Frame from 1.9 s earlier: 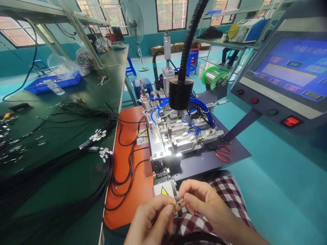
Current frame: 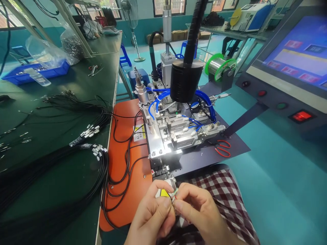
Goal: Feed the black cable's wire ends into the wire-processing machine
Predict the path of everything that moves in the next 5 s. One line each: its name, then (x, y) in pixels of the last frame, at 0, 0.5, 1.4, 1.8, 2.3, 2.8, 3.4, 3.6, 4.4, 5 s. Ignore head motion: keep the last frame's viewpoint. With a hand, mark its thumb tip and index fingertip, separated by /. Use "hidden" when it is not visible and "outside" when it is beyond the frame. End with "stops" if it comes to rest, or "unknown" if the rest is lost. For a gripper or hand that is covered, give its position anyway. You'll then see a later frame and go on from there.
black cable with colored wire ends: (173, 196) (173, 195) (176, 200) (173, 196) (172, 195) (173, 195) (173, 195) (173, 192) (172, 194) (165, 171)
left hand: (172, 195)/(173, 195) (173, 190)/(170, 200) (177, 194)/(172, 205) (173, 190)/(169, 201) (171, 190)/(169, 200) (174, 191)/(170, 201) (173, 191)/(170, 201) (173, 194)/(171, 202) (174, 192)/(172, 198) (157, 177)/(164, 173)
right hand: (174, 201)/(181, 213) (177, 201)/(180, 207) (178, 188)/(181, 196) (174, 193)/(177, 198) (174, 194)/(178, 200) (173, 195)/(177, 200) (174, 192)/(177, 199) (173, 190)/(179, 198) (171, 191)/(177, 200) (171, 166)/(174, 171)

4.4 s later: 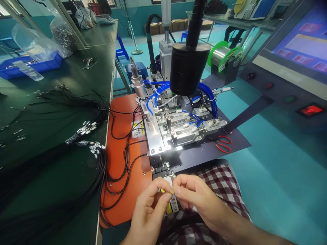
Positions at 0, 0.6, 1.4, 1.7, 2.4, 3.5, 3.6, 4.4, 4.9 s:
black cable with colored wire ends: (172, 192) (165, 168) (165, 165) stops
left hand: (174, 191)/(171, 196) (156, 175)/(163, 171) (156, 174)/(163, 165) stops
right hand: (171, 189)/(177, 198) (171, 163)/(174, 168) (168, 160)/(172, 167) (169, 160)/(172, 167) (173, 162)/(174, 168) stops

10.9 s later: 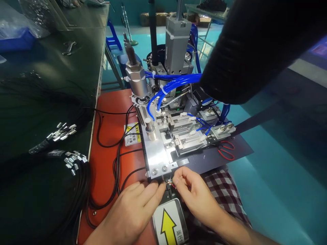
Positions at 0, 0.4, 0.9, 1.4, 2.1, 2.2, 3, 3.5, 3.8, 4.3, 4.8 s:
right hand: (172, 176)/(177, 186) (171, 175)/(176, 186) (172, 176)/(177, 185) (173, 177)/(177, 186) (177, 178)/(175, 182) (177, 179)/(175, 184) (177, 179)/(177, 185) (178, 178)/(177, 186) (176, 177)/(177, 185) (176, 178)/(176, 185) (178, 183)/(175, 187)

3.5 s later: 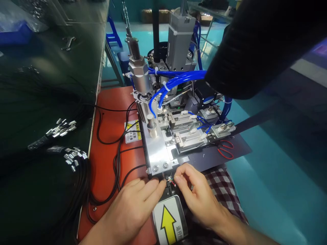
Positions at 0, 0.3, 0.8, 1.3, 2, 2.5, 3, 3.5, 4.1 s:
right hand: (178, 175)/(177, 183) (177, 174)/(177, 182) (176, 176)/(176, 182) (178, 180)/(175, 184) (177, 176)/(177, 183) (178, 175)/(177, 182) (174, 174)/(174, 182) (179, 179)/(176, 182) (182, 184)/(176, 183)

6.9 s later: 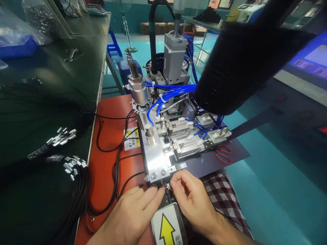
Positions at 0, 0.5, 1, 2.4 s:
left hand: (157, 202)/(166, 189) (157, 204)/(165, 190) (156, 201)/(165, 190) (154, 209)/(166, 190)
right hand: (173, 181)/(173, 190) (173, 190)/(174, 196) (171, 183)/(175, 193) (171, 180)/(174, 190)

